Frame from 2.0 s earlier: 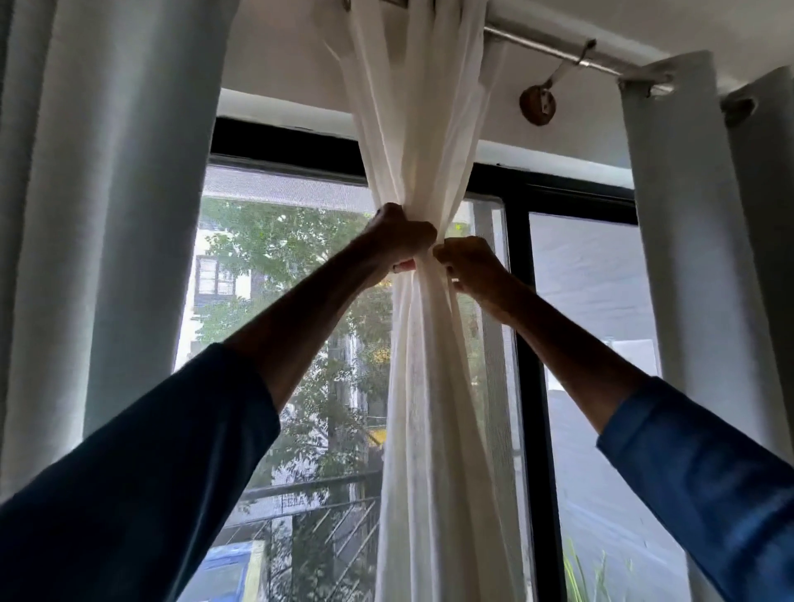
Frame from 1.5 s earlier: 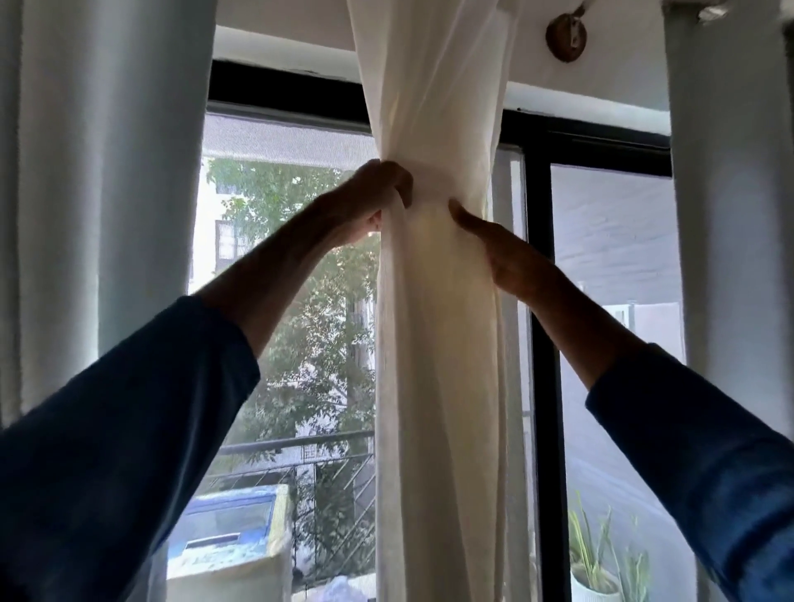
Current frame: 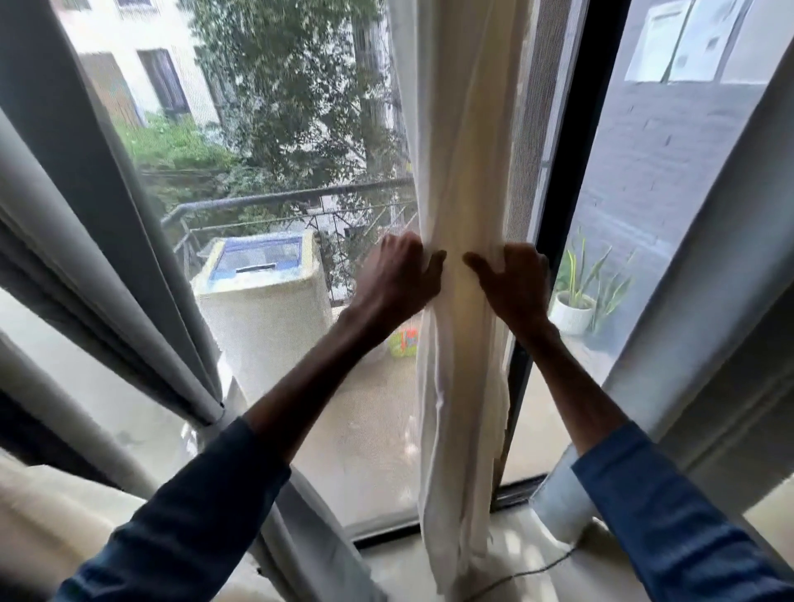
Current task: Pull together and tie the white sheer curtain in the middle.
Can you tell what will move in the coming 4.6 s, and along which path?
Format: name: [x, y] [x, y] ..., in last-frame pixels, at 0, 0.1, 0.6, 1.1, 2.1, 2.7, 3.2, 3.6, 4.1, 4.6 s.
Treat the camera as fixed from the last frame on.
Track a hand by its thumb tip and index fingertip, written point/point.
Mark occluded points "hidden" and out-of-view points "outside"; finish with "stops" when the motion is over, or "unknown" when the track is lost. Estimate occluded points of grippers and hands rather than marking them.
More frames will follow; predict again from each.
white sheer curtain: [462, 261] [459, 270] [447, 288] [447, 304] [431, 314] [433, 320] [435, 317] [456, 324] [471, 330] [442, 318]
left hand: [443, 246]/[410, 260] [446, 250]/[419, 269] [436, 272]/[411, 296] [438, 287]/[416, 310] [451, 306]/[422, 310] [447, 349]/[424, 354] [444, 364]/[427, 365] [461, 403]/[451, 364] [476, 393]/[449, 386] [417, 379]/[421, 382]
right hand: [464, 250]/[491, 275] [459, 256]/[482, 280] [461, 290]/[471, 302] [461, 333]/[461, 326] [448, 412]/[443, 392] [436, 413]/[434, 419] [486, 392]/[479, 398] [434, 389]/[452, 361] [463, 407]/[461, 369] [414, 435]/[425, 414]

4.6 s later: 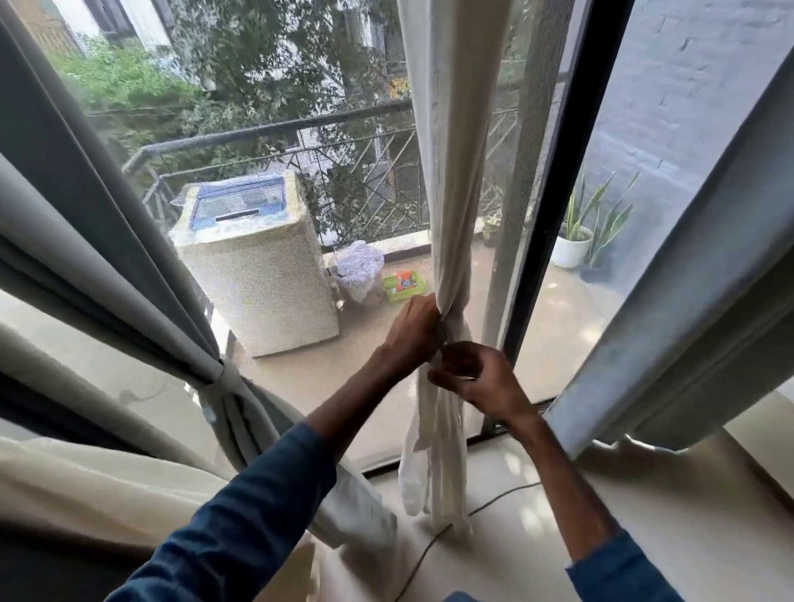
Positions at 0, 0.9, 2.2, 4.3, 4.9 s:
white sheer curtain: [454, 254] [438, 249] [433, 248] [465, 264] [448, 263]
left hand: [429, 321]/[432, 324] [438, 309]/[422, 291] [422, 313]/[417, 296] [454, 370]/[441, 355] [449, 344]/[446, 346]
right hand: [430, 378]/[439, 356] [453, 350]/[448, 345] [432, 345]/[438, 340] [471, 334]/[472, 337] [423, 389]/[451, 368]

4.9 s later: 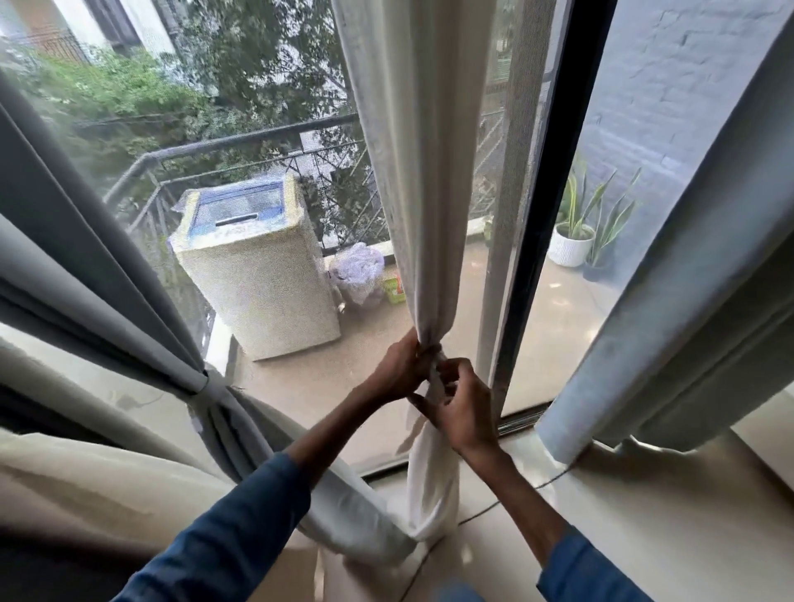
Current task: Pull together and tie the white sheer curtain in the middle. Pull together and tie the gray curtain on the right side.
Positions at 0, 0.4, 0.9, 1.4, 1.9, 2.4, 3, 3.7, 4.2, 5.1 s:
white sheer curtain: [431, 267] [422, 260] [428, 258] [439, 270] [445, 287] [449, 283] [435, 262] hidden hidden hidden
left hand: [435, 349]/[432, 350] [433, 335]/[426, 348] [438, 341]/[445, 351] [454, 357]/[459, 369] [453, 370]/[471, 390] [448, 350]/[450, 369] [450, 318]/[462, 349] [638, 241]/[646, 249] outside unknown
right hand: [408, 395]/[437, 373] [464, 369]/[450, 362] [488, 333]/[488, 336] [470, 360]/[470, 349] [474, 392]/[470, 389] [476, 394]/[460, 366] [486, 371]/[484, 333] [666, 258]/[663, 246] outside unknown

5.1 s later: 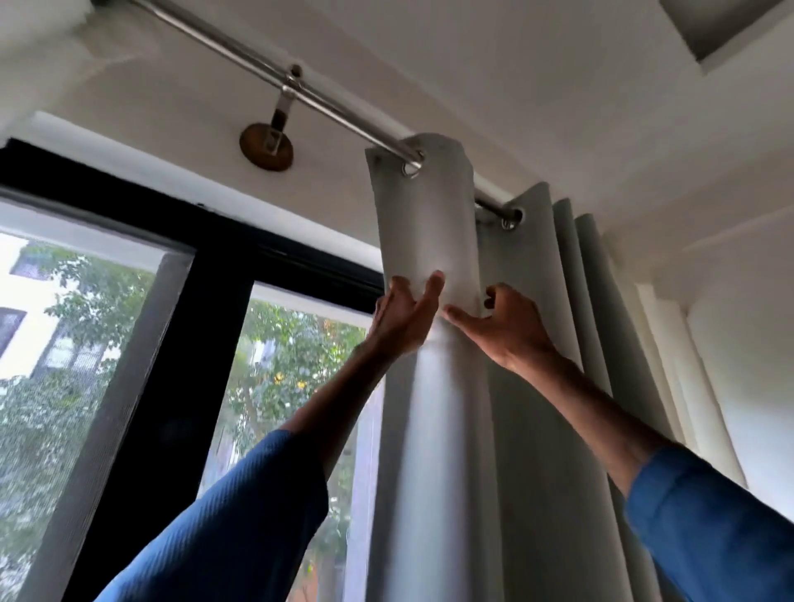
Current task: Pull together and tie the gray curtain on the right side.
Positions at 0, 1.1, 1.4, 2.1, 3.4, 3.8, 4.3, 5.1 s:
gray eyelet curtain: [496, 397] [522, 367] [531, 367] [520, 380] [516, 432] [487, 442] [513, 507] [523, 586]
left hand: [443, 273]/[421, 299] [415, 255]/[403, 241] [408, 257]/[443, 186] [445, 310]/[427, 330] [432, 394]/[415, 397] [419, 408]/[409, 411] [443, 558]/[434, 583] outside
right hand: [443, 305]/[482, 303] [516, 287]/[543, 313] [505, 291]/[508, 291] [449, 332]/[446, 336] [528, 376]/[532, 383] [452, 391]/[454, 393] [487, 567]/[511, 592] outside

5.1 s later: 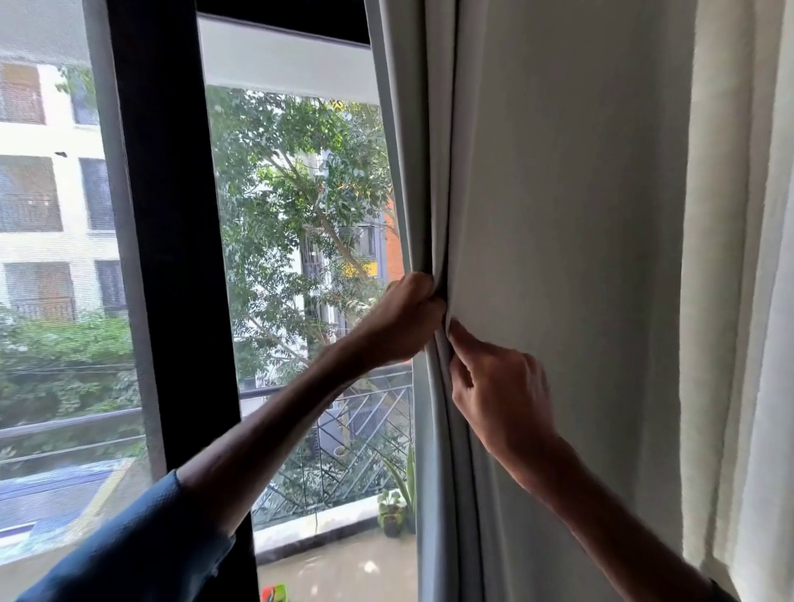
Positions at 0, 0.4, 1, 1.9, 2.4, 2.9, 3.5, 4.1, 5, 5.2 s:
gray eyelet curtain: [527, 298] [534, 316] [524, 307] [485, 198] [461, 128] [474, 135] [497, 135] [484, 184] [464, 307] [457, 322]
left hand: [438, 300]/[415, 313] [447, 298]/[432, 308] [445, 303]/[423, 314] unknown
right hand: [460, 367]/[452, 326] [470, 360]/[465, 347] [576, 249]/[600, 243] unknown

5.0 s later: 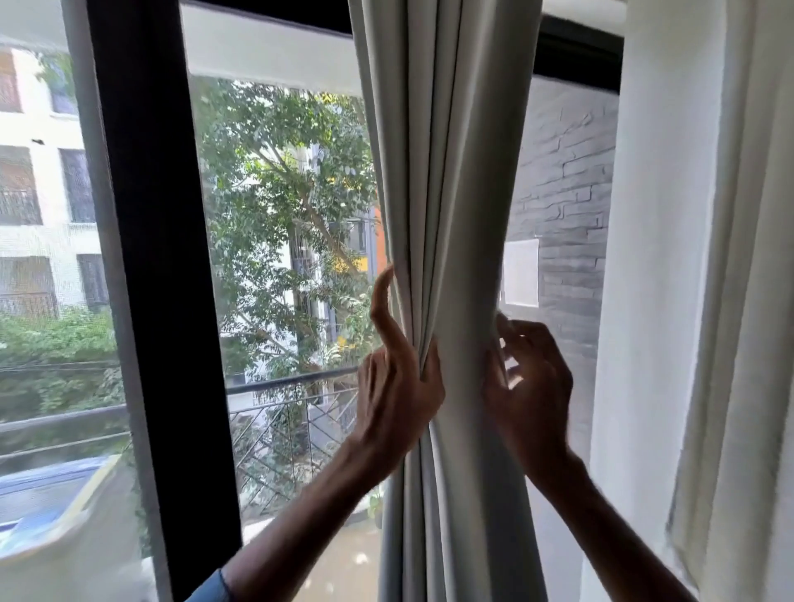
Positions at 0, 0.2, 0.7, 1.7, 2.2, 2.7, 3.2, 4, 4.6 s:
gray eyelet curtain: [449, 298] [442, 313] [444, 313] [457, 388] [467, 488] [469, 525] [466, 530] [469, 541] [446, 543]
left hand: [430, 336]/[375, 269] [442, 338]/[403, 288] [443, 324]/[438, 368] [442, 352]/[448, 341] [436, 438]/[407, 459] [445, 504]/[431, 502] [464, 525]/[451, 544] [462, 546]/[459, 521] [447, 572]/[431, 588]
right hand: [497, 348]/[503, 314] [466, 365]/[473, 334] [440, 396]/[440, 359] [476, 374]/[462, 357] [478, 480]/[501, 506] [482, 527]/[492, 546] [467, 591]/[466, 540] outside outside

